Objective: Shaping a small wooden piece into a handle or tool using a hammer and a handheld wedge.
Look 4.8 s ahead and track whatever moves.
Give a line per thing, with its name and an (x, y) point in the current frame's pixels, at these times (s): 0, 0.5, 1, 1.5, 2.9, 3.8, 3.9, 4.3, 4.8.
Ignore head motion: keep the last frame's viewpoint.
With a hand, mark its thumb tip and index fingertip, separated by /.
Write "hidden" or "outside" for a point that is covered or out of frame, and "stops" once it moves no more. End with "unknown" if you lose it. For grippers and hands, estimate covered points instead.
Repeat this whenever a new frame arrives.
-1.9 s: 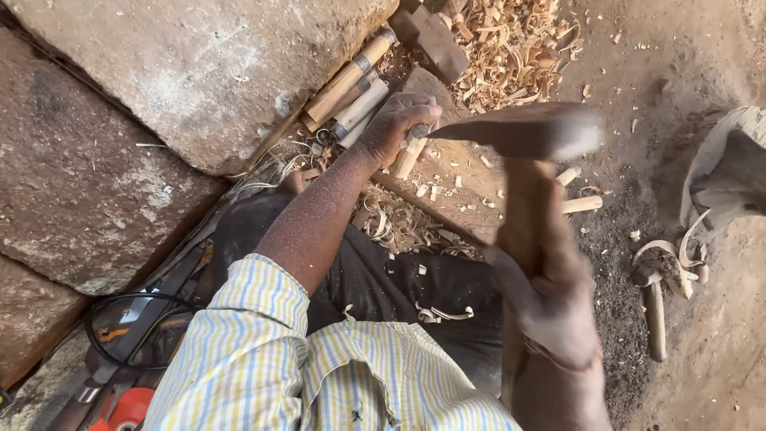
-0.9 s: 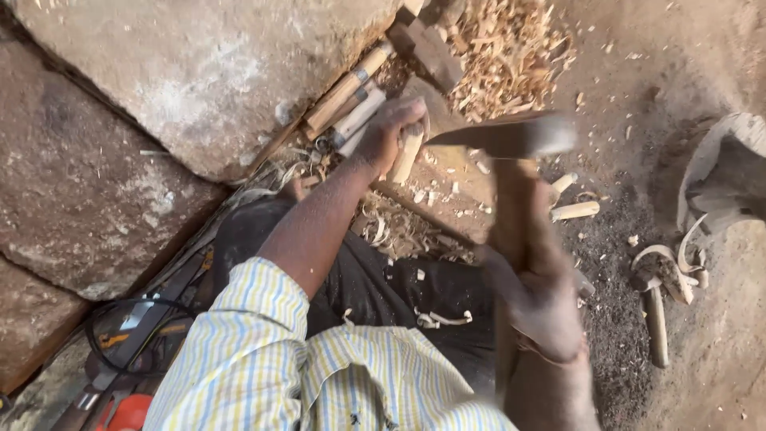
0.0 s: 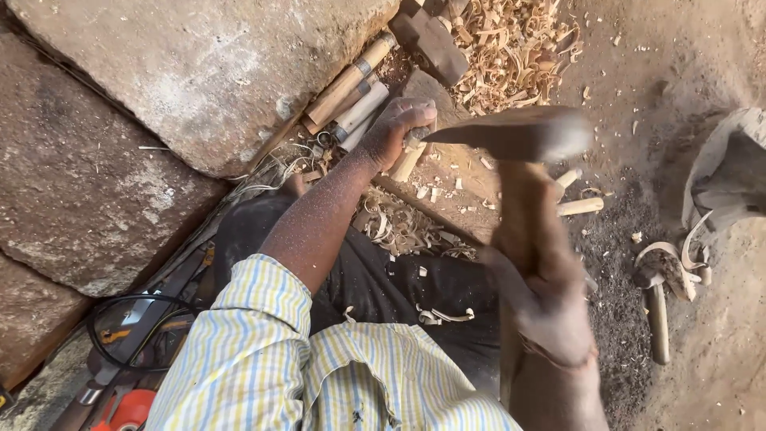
adze hammer with wedge blade and long wooden handle: (523, 198) (541, 207) (515, 195) (531, 204) (476, 183) (477, 206) (484, 211) (485, 240) (485, 240)
pale wooden handle piece: (410, 156) (413, 158) (412, 160) (410, 153) (405, 152) (398, 152) (393, 161) (400, 260) (437, 396)
left hand: (429, 116)/(429, 134) (431, 116)/(432, 131) (431, 117)/(431, 131) (429, 111)/(429, 128) (431, 125)/(432, 121) (419, 119)/(407, 112) (410, 126)/(398, 118) (406, 215)/(398, 205) (454, 362)/(444, 345)
right hand: (488, 253)/(535, 190) (497, 260)/(569, 190) (485, 251)/(545, 182) (494, 260)/(556, 191) (467, 239)/(496, 172) (463, 249)/(480, 184) (464, 247)/(490, 186) (422, 291)/(478, 261) (397, 345)/(408, 320)

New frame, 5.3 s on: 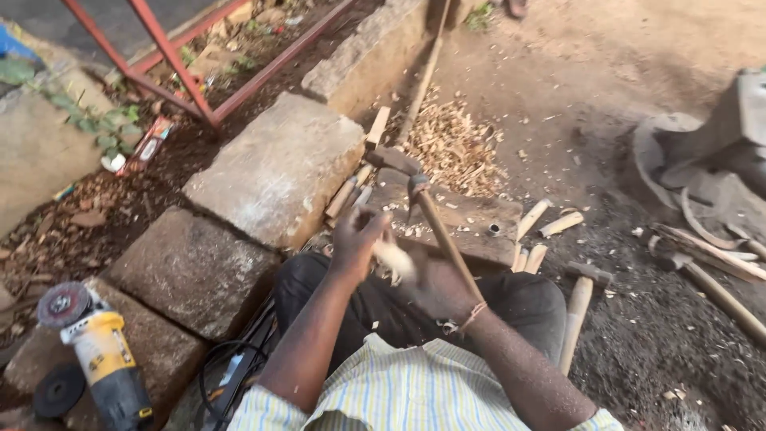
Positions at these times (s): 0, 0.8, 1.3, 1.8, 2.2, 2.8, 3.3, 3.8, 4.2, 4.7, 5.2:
adze hammer with wedge blade and long wooden handle: (436, 224) (438, 227) (437, 224) (421, 202) (423, 198) (429, 204) (438, 201) (429, 193) (437, 193) (424, 198) (435, 222)
pale wooden handle piece: (390, 255) (383, 191) (385, 192) (389, 193) (390, 195) (392, 193) (394, 193) (394, 196) (385, 191) (386, 195) (380, 188)
left hand: (382, 221)/(378, 220) (386, 179)/(387, 176) (389, 167)/(389, 173) (393, 167)/(393, 178) (392, 165)/(393, 176) (392, 169)/(397, 177) (394, 168)/(395, 175) (396, 167)/(397, 173) (379, 160)/(393, 166) (391, 169)/(388, 176) (371, 154)/(390, 168)
right hand: (401, 294)/(404, 277) (440, 263)/(449, 217) (436, 253)/(442, 204) (426, 237)/(420, 186) (423, 234)/(414, 185) (431, 242)/(422, 193) (438, 233)/(439, 189) (428, 227)/(418, 177) (441, 226)/(438, 176) (425, 231)/(414, 182) (437, 249)/(432, 205)

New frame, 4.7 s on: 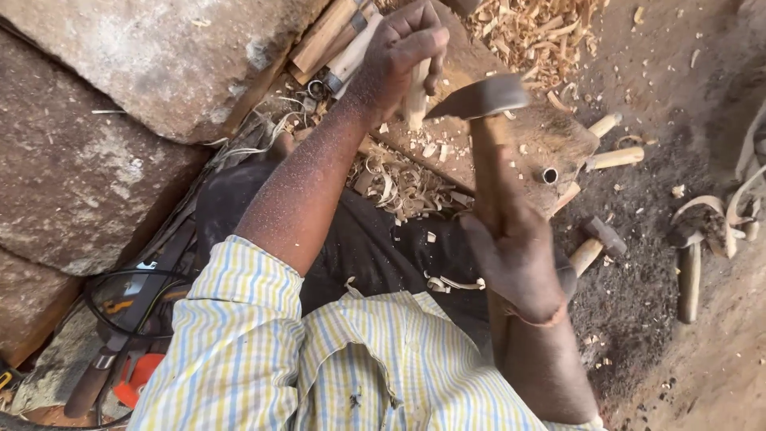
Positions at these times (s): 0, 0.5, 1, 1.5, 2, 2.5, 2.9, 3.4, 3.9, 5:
adze hammer with wedge blade and long wooden handle: (491, 159) (478, 173) (500, 173) (468, 161) (485, 158) (493, 157) (481, 158) (512, 156) (503, 163) (465, 163)
left hand: (444, 39)/(431, 49) (421, 1)/(442, 34) (444, 36)/(427, 56) (451, 31)/(432, 46) (441, 25)/(429, 42) (457, 34)/(441, 49) (453, 28)/(437, 47) (430, 10)/(435, 36) (436, 16)/(430, 47) (439, 17)/(425, 40)
right hand: (467, 221)/(496, 147) (465, 221)/(491, 157) (469, 229)/(512, 166) (454, 220)/(480, 152) (469, 218)/(496, 147) (466, 216)/(503, 144) (459, 220)/(484, 148) (484, 218)/(523, 143) (477, 220)/(515, 143) (452, 215)/(479, 144)

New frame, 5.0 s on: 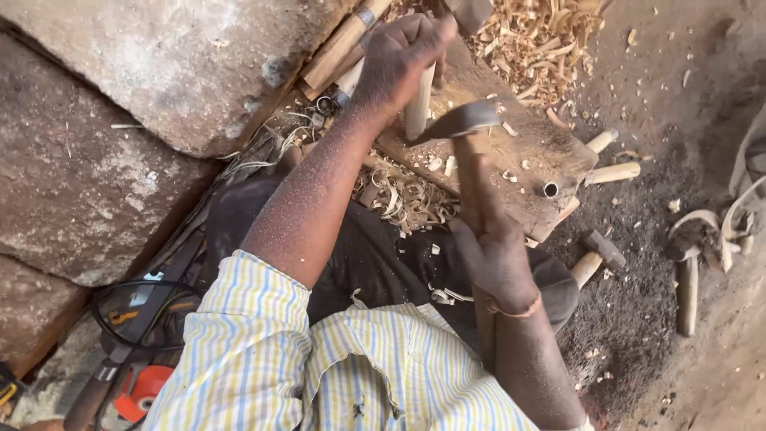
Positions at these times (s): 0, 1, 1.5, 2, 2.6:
adze hammer with wedge blade and long wooden handle: (469, 174) (459, 172) (486, 185) (490, 183) (482, 183)
pale wooden handle piece: (419, 98) (416, 100) (421, 89) (402, 136) (446, 84)
left hand: (444, 33)/(430, 55) (448, 38)/(452, 47) (431, 44)/(428, 32) (400, 163)/(378, 123) (453, 107)/(463, 86)
right hand: (456, 224)/(483, 156) (453, 227)/(463, 155) (475, 236)/(499, 175) (477, 233)/(503, 168) (467, 231)/(492, 171)

